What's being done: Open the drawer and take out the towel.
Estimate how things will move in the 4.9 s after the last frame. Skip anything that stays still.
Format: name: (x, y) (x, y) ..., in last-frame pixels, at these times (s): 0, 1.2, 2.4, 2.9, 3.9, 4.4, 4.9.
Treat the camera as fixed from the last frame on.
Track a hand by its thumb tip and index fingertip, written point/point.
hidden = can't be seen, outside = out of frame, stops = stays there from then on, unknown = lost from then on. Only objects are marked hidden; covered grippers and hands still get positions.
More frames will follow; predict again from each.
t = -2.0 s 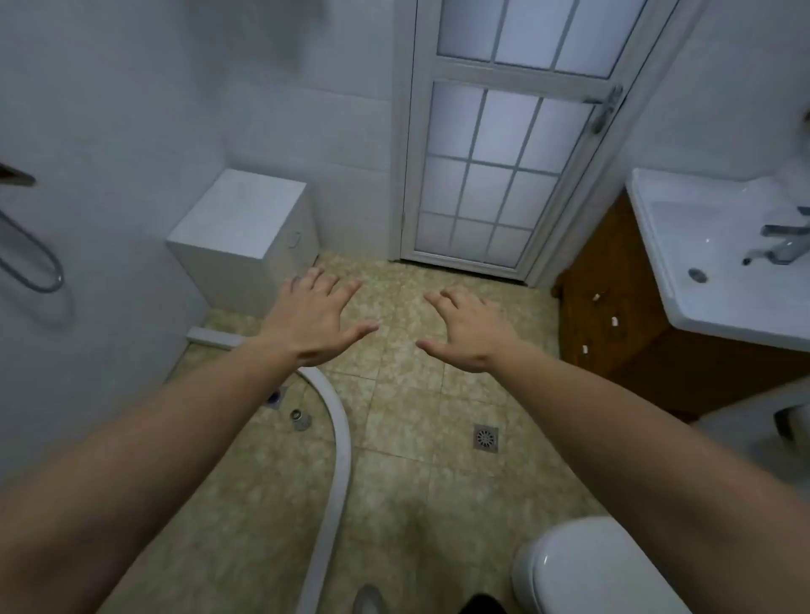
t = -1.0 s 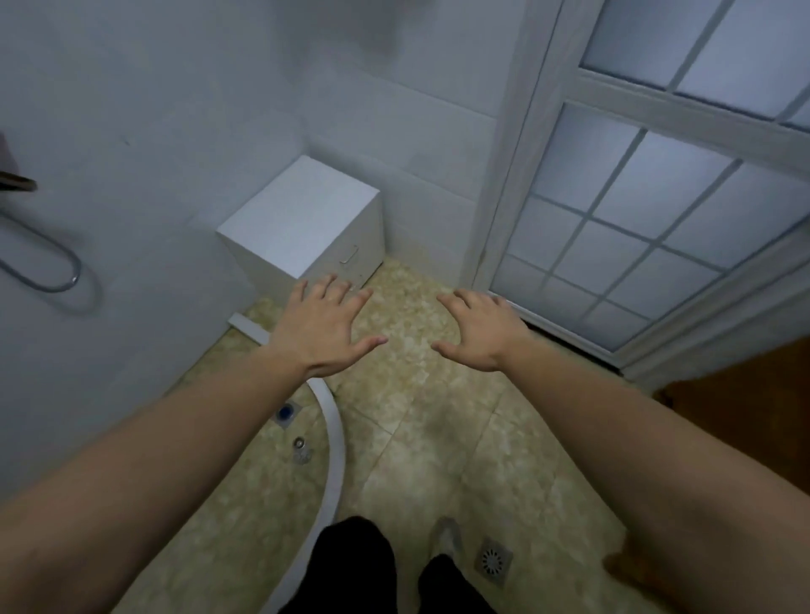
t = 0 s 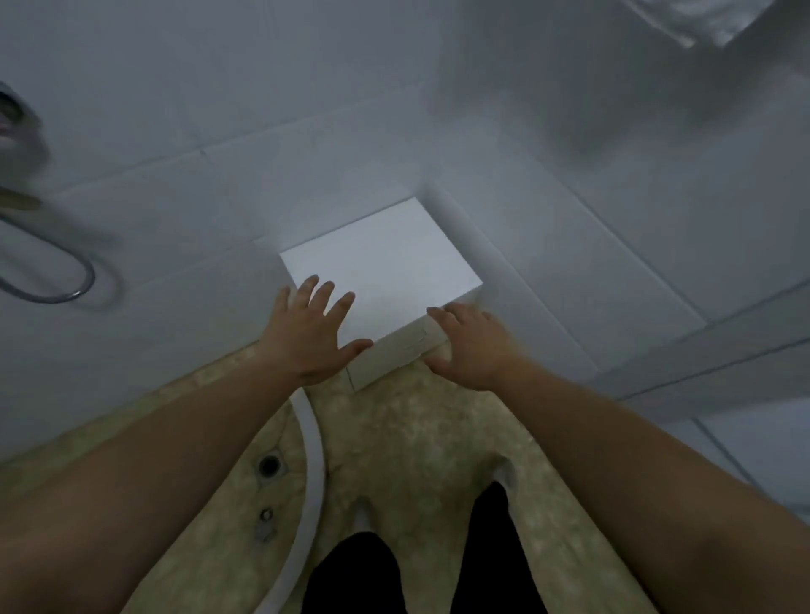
white top drawer: (408, 339) (413, 326) (421, 348) stops
white hand towel: hidden hidden (407, 332) (407, 332) (420, 351) (400, 272) (379, 274)
left hand: (370, 336)/(348, 287) (389, 310)/(375, 289) (389, 311)/(377, 290) (396, 352)/(387, 332) (418, 373)/(410, 354) (392, 289)/(391, 265) (384, 303)/(372, 272)
right hand: (423, 357)/(431, 306) (404, 358)/(402, 336) (413, 396)/(415, 373) (428, 358)/(425, 333) (422, 366)/(417, 351) (406, 288)/(408, 268) (405, 332)/(397, 299)

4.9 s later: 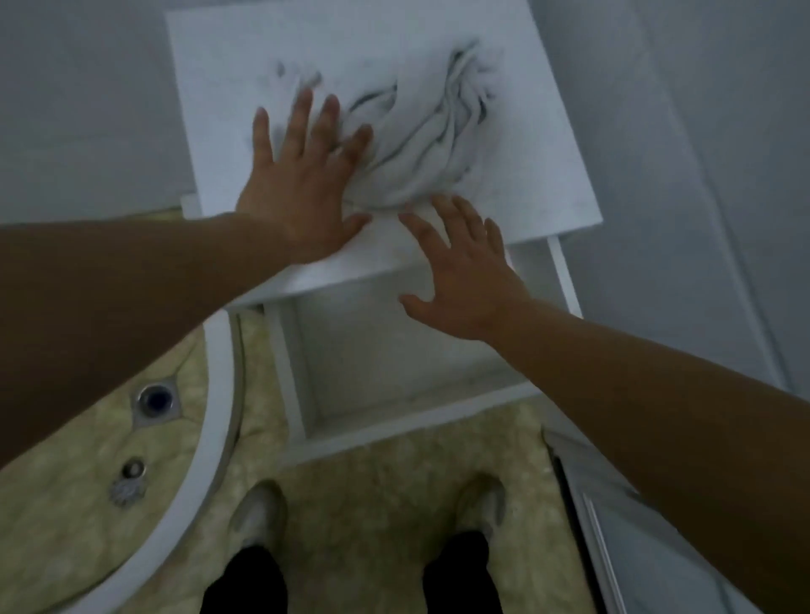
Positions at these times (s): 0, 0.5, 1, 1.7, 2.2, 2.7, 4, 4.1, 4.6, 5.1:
white top drawer: (411, 361) (411, 361) (411, 361) (435, 352) (423, 335) (403, 303) (389, 291) (389, 291) (389, 291) hidden
white hand towel: (392, 133) (392, 133) (392, 133) (392, 133) (392, 133) (392, 133) (391, 147) (396, 162) (391, 69) hidden
left hand: (370, 210)/(362, 116) (374, 295)/(374, 213) (338, 302)/(326, 219) (333, 261)/(302, 207) (331, 261)/(302, 207) (328, 262)/(300, 206) (372, 147)/(338, 123) (381, 162)/(357, 135) (348, 37)/outside unknown
right hand: (398, 297)/(407, 210) (392, 462)/(384, 367) (405, 440)/(390, 346) (410, 410)/(394, 333) (402, 378)/(397, 288) (387, 319)/(390, 240) (379, 167)/(399, 117) (380, 186)/(401, 134) (342, 119)/outside unknown

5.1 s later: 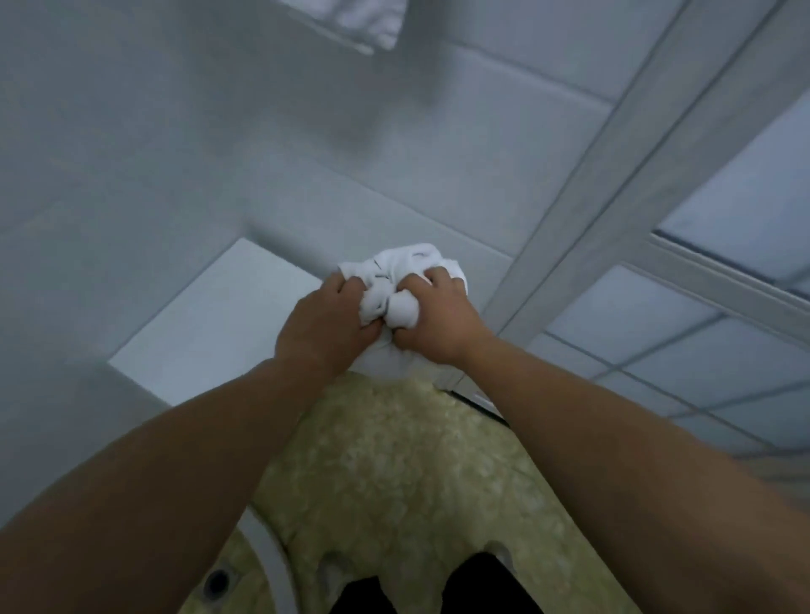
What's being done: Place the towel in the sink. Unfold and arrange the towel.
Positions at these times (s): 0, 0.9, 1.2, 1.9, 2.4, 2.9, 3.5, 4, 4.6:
white hand towel: (392, 304) outside outside outside outside outside outside outside outside
left hand: (379, 331)/(357, 301) outside outside outside outside outside outside outside outside
right hand: (396, 337)/(397, 289) outside outside outside outside outside outside outside outside

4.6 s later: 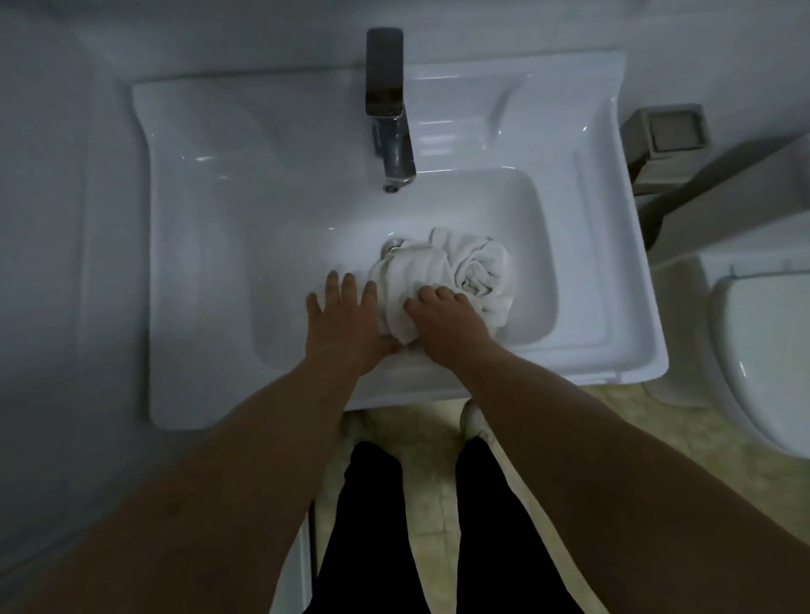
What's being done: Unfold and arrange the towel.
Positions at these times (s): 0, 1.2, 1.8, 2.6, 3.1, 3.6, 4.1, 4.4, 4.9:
white hand towel: (418, 285) (405, 61) (412, 32) outside outside (451, 54) outside (377, 39) outside
left hand: (407, 339)/(367, 277) outside outside unknown
right hand: (425, 327)/(416, 308) outside unknown

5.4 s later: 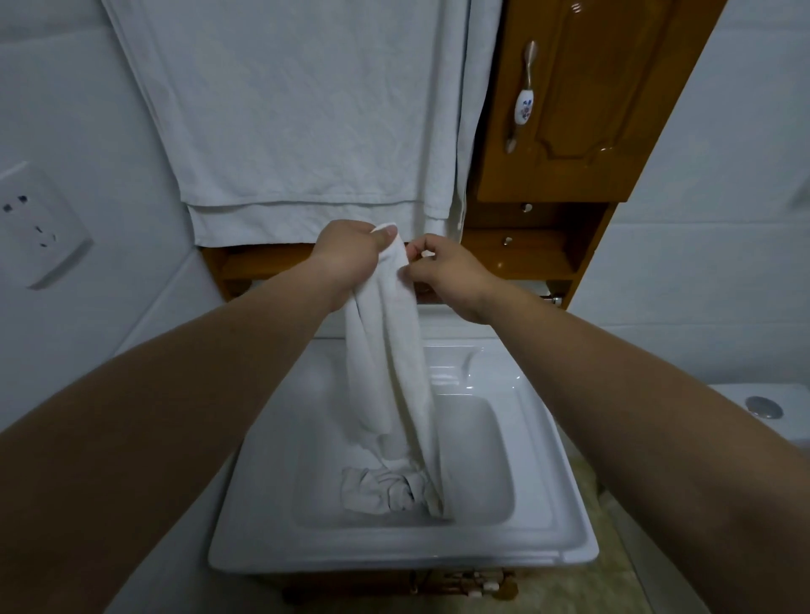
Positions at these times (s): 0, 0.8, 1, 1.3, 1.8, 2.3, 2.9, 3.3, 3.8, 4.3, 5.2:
white hand towel: (390, 354) (364, 346) (365, 342) (406, 332) (404, 353) (382, 339) (402, 375) (431, 377) (378, 345) (394, 384) (374, 357)
left hand: (393, 224)/(394, 247) (221, 200)/(218, 222) (253, 210)/(252, 234) (355, 238)/(356, 260) (386, 249)/(384, 261) (256, 255)/(252, 265) (364, 297)/(358, 260) (406, 292)/(401, 297) (367, 279)/(366, 283) (344, 273)/(320, 231) (376, 275)/(372, 234)
right hand: (401, 276)/(404, 266) (419, 304)/(446, 316) (420, 279)/(437, 291) (397, 256)/(392, 258) (392, 252)/(394, 257) (413, 305)/(415, 301) (413, 294)/(418, 298) (408, 295)/(405, 292) (414, 309)/(409, 295) (418, 278)/(412, 271) (374, 275)/(375, 279)

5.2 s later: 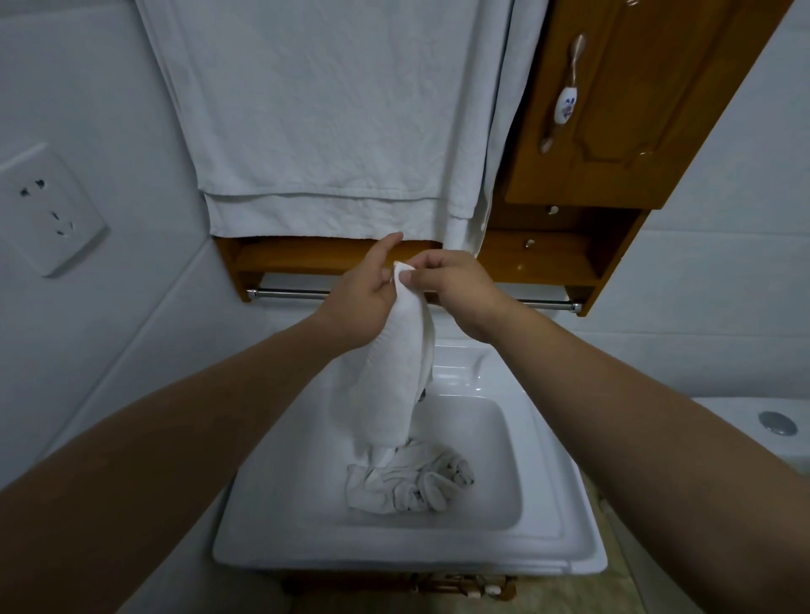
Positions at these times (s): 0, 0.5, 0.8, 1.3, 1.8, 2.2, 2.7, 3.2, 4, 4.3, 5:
white hand towel: (396, 361) (421, 383) (413, 369) (419, 354) (427, 345) (424, 326) (435, 334) (441, 336) (437, 320) (432, 332) (406, 352)
left hand: (402, 276)/(398, 233) (408, 284)/(404, 226) (408, 291)/(389, 239) (410, 322)/(413, 330) (400, 357)/(401, 349) (386, 370)/(387, 372) (394, 395)/(391, 373) (388, 367)/(387, 372) (403, 370)/(397, 359) (378, 348)/(385, 362) (342, 319)/(322, 323)
right hand: (400, 276)/(400, 280) (405, 283)/(402, 275) (407, 282)/(400, 276) (418, 254)/(407, 250) (436, 233)/(427, 227) (442, 219)/(433, 212) (432, 221)/(425, 215) (441, 213)/(433, 206) (436, 197)/(429, 190) (461, 198)/(452, 192) (502, 269)/(492, 270)

